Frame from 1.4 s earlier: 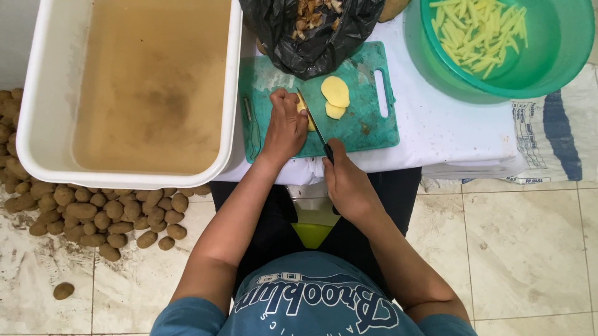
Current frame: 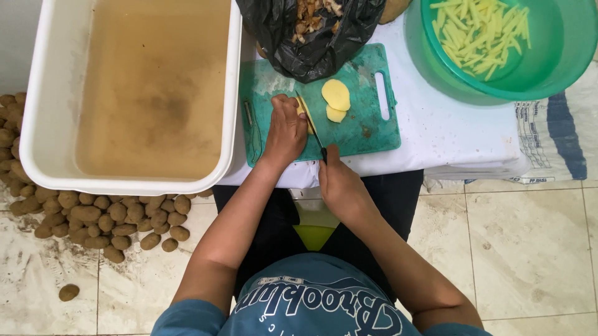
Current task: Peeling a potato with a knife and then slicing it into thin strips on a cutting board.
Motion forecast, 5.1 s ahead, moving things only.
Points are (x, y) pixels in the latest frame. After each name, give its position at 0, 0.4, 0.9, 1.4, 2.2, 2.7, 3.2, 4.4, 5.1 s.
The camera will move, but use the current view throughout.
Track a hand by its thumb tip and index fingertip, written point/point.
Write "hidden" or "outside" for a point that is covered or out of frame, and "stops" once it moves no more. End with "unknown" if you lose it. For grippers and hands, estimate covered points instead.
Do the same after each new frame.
black-handled knife: (314, 132) (313, 129) (312, 129) (312, 131) (311, 127) (314, 133) (314, 134) (318, 144) (314, 133)
black plastic bag of peels: (312, 30) (312, 30) (312, 30) (312, 30) (312, 30) (320, 35) (305, 9) (308, 6) (310, 22)
left hand: (302, 113)/(300, 110) (303, 112)/(300, 108) (302, 111)/(299, 106) (302, 110)/(298, 103) (302, 107)/(297, 96) (318, 46)/(303, 13) (381, 1)/outside (375, 76)/(353, 18) (299, 103)/(297, 112)
right hand: (322, 164)/(325, 151) (321, 161)/(326, 149) (319, 159)/(325, 147) (318, 157)/(321, 154) (316, 154)/(322, 150) (315, 157)/(320, 164) (316, 160)/(321, 166) (316, 160)/(320, 166) (320, 158)/(323, 152)

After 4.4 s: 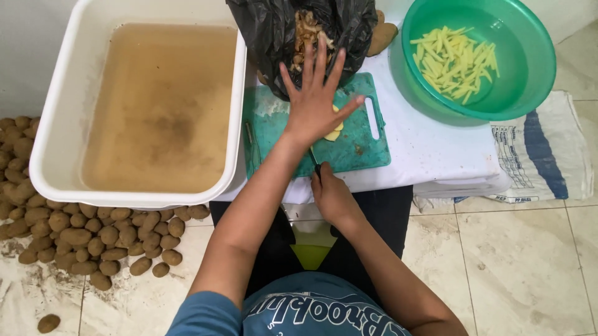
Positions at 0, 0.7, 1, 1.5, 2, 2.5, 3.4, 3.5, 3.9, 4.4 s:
black-handled knife: (314, 160) (310, 150) (310, 151) (315, 152) (321, 179) (330, 163) (317, 151) (319, 150) (319, 150) (326, 142)
peeled potato: hidden (300, 131) (300, 130) (301, 130) (318, 171) (319, 153) (306, 132) stops
black plastic bag of peels: (304, 39) (306, 52) stops
left hand: (364, 97)/(344, 49) (296, 122)/(294, 131) (296, 122)/(293, 130) (313, 137)/(294, 118) (339, 194)/(325, 149) (340, 170)/(312, 133) (311, 135)/(305, 124) (312, 133)/(304, 121) (313, 135)/(303, 121) (317, 137)/(307, 119)
right hand: (313, 174)/(315, 180) (315, 171)/(318, 168) (315, 169)/(316, 174) (321, 171)/(318, 178) (325, 196)/(324, 186) (331, 191)/(322, 199) (326, 167)/(324, 175) (327, 166)/(325, 173) (329, 164)/(326, 178) (342, 156)/(343, 173)

